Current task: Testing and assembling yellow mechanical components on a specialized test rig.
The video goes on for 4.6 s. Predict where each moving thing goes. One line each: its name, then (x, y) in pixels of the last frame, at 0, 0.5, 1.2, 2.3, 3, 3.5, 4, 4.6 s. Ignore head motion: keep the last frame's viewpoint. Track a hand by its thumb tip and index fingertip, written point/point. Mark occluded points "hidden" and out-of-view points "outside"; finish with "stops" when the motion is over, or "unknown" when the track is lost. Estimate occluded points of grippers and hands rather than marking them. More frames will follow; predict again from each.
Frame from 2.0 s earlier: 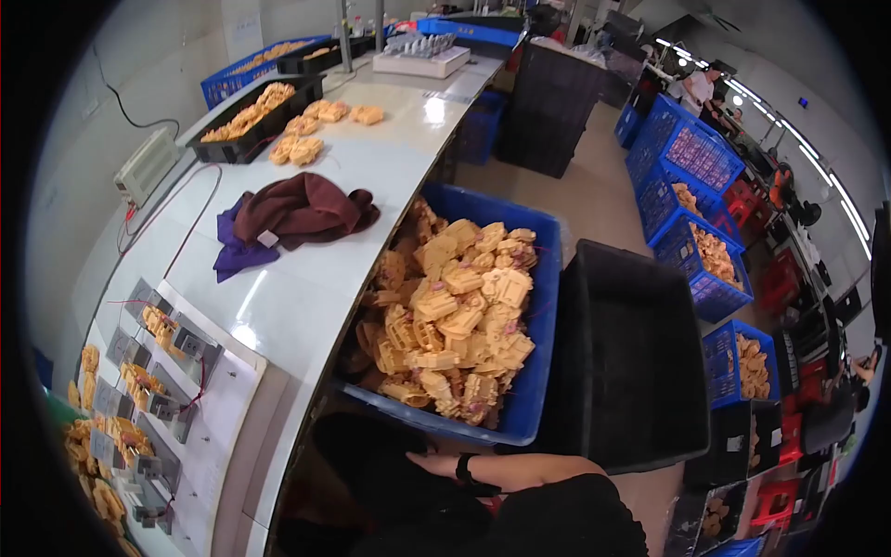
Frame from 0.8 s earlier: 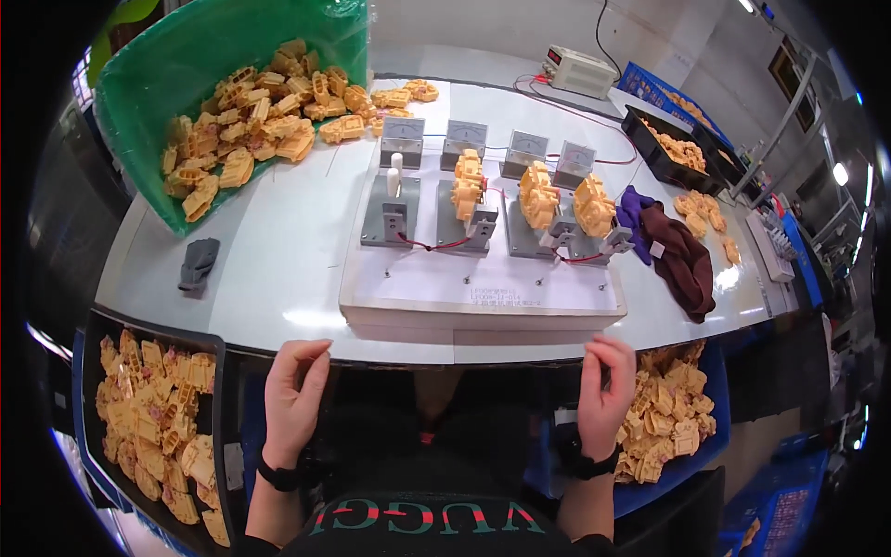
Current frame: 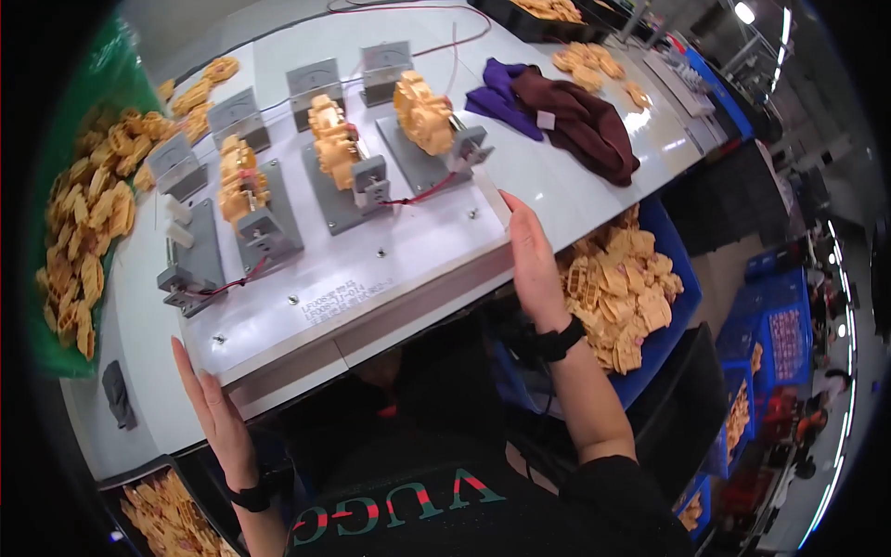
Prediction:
left hand: (204, 371)/(182, 337) (213, 380)/(185, 345) (229, 367)/(218, 337) (222, 351)/(212, 327) (231, 353)/(218, 327) (233, 358)/(223, 332) stops
right hand: (517, 214)/(503, 197) (630, 239)/(623, 235) (395, 262)/(393, 253) (373, 255)/(379, 251) (332, 303)/(338, 292) (299, 331)/(298, 320) (299, 331)/(298, 320) (305, 307)/(308, 298)

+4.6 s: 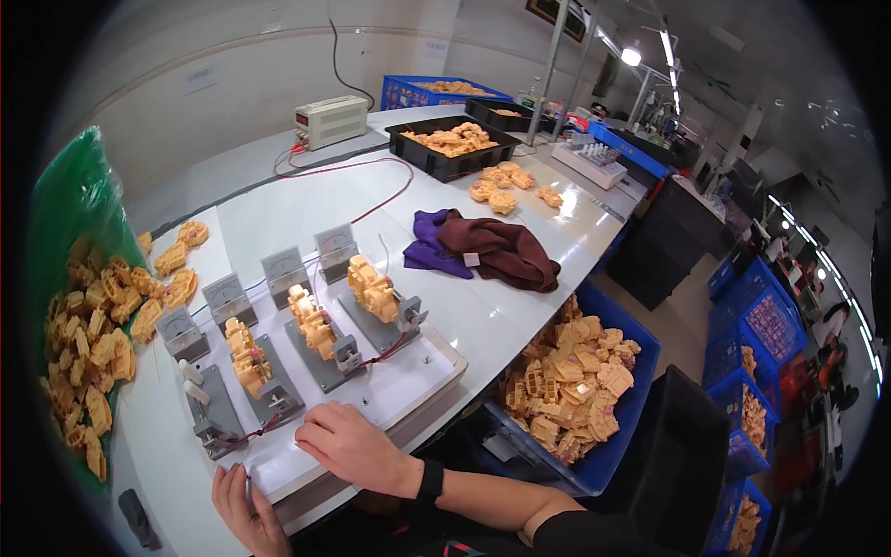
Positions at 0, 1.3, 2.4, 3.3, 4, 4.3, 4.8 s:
left hand: (253, 492)/(239, 470) (244, 487)/(227, 466) (247, 486)/(228, 466) (246, 484)/(227, 465) (238, 473)/(219, 452) (243, 481)/(222, 458) (242, 480)/(219, 458)
right hand: (303, 446)/(304, 439) (287, 444)/(295, 441) (287, 444)/(293, 438) (284, 444)/(291, 438) (283, 428)/(289, 424) stops

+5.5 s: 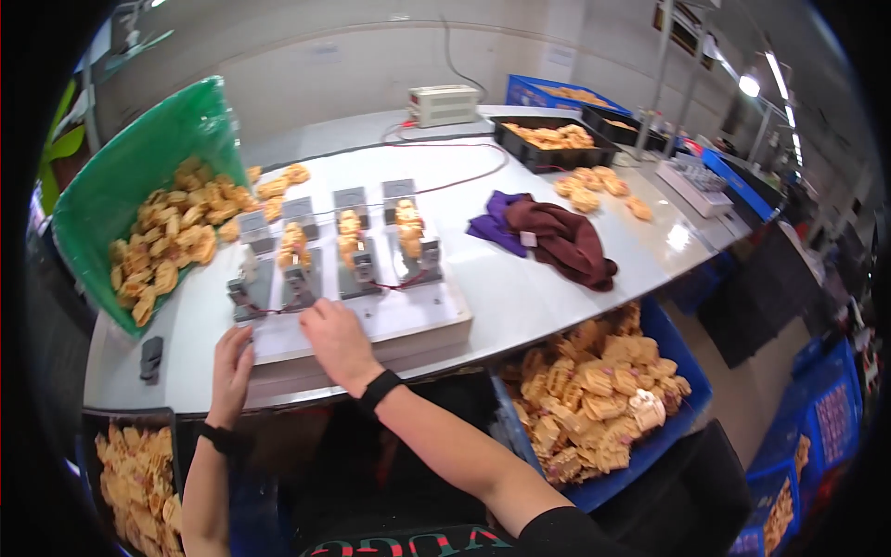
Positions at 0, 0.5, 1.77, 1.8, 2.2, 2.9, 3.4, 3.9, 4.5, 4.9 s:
left hand: (247, 354)/(246, 332) (265, 354)/(255, 325) (251, 375)/(245, 348) (251, 376)/(245, 349) (237, 380)/(230, 355) (235, 364)/(232, 352) (253, 361)/(249, 350) stops
right hand: (305, 327)/(306, 325) (320, 328)/(320, 322) (439, 295)/(437, 283) (448, 295)/(446, 285) (447, 317)/(444, 311) (439, 312)/(440, 307) (457, 311)/(456, 308) stops

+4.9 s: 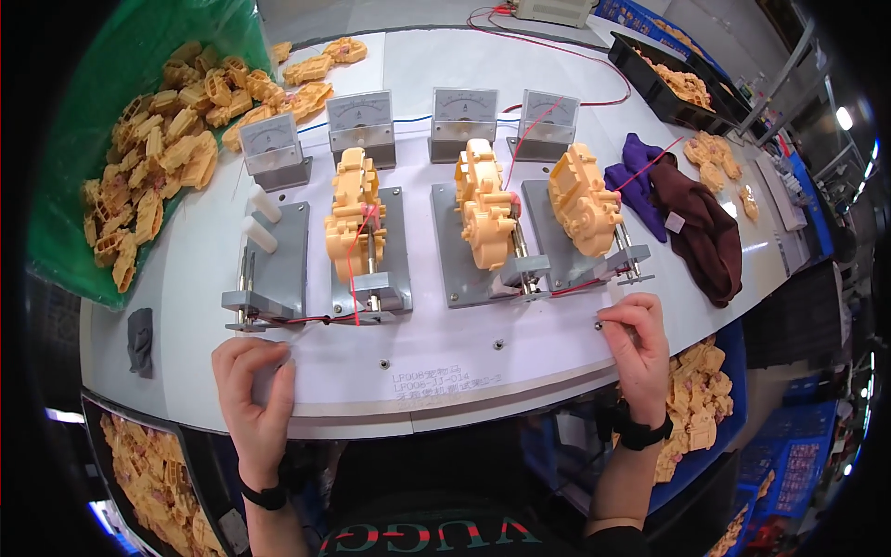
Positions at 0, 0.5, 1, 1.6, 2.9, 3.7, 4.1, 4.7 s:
left hand: (288, 373)/(278, 356) (297, 351)/(290, 337) (290, 362)/(286, 354) (276, 348)/(271, 335) (197, 360)/(181, 316) (160, 364)/(108, 378) (179, 399)/(174, 360) (521, 517)/(517, 435)
right hand: (606, 329)/(603, 319) (613, 315)/(611, 308) (613, 317)/(611, 309) (613, 306)/(611, 294) (576, 416)/(579, 367) (287, 517)/(272, 464) (342, 455)/(294, 402) (777, 360)/(707, 209)

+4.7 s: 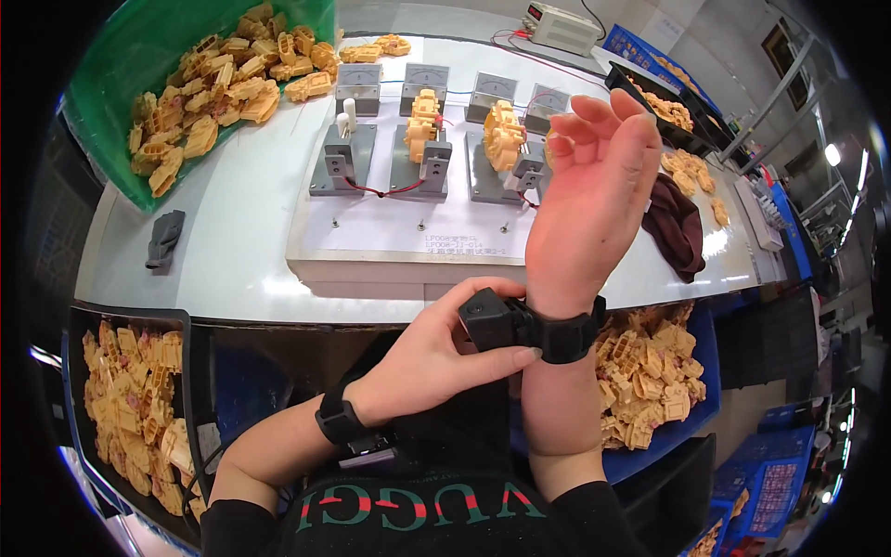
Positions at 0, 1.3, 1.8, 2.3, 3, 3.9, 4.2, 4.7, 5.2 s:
left hand: (527, 357)/(521, 289) (293, 303)/(293, 253) (266, 185)/(265, 164) (309, 204)/(310, 181) (314, 237)/(312, 229) (332, 212)/(333, 202) (335, 213)/(335, 203) (323, 232)/(321, 217) (320, 232)/(320, 224)
right hand: (648, 127)/(609, 93) (624, 253)/(616, 245) (604, 247)/(600, 240) (601, 245)/(599, 242) (589, 256)/(587, 247) (609, 239)/(603, 234) (608, 239)/(602, 235) (595, 250)/(590, 248) (596, 254)/(594, 247)

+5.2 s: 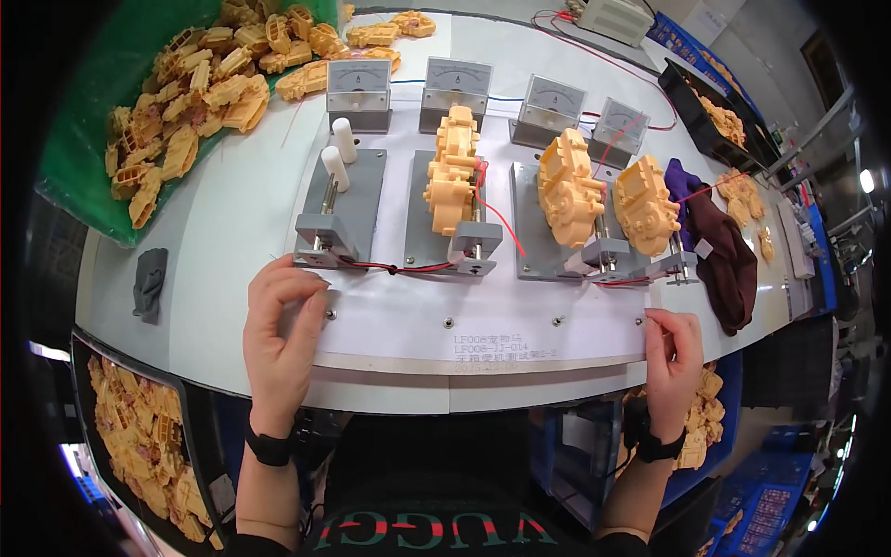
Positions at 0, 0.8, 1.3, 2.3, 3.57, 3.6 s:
small grey cloth: (149, 281) (149, 281) (149, 281) (149, 281) (374, 377) (378, 391)
left hand: (318, 302)/(316, 292) (435, 368)/(435, 353) (447, 368)/(444, 338) (433, 364)/(433, 338) (286, 399)/(323, 384) (295, 404)/(336, 387)
right hand: (651, 326)/(651, 316) (465, 339)/(464, 317) (482, 340)/(480, 315) (465, 334)/(463, 313) (438, 427)/(415, 417) (450, 423)/(423, 416)

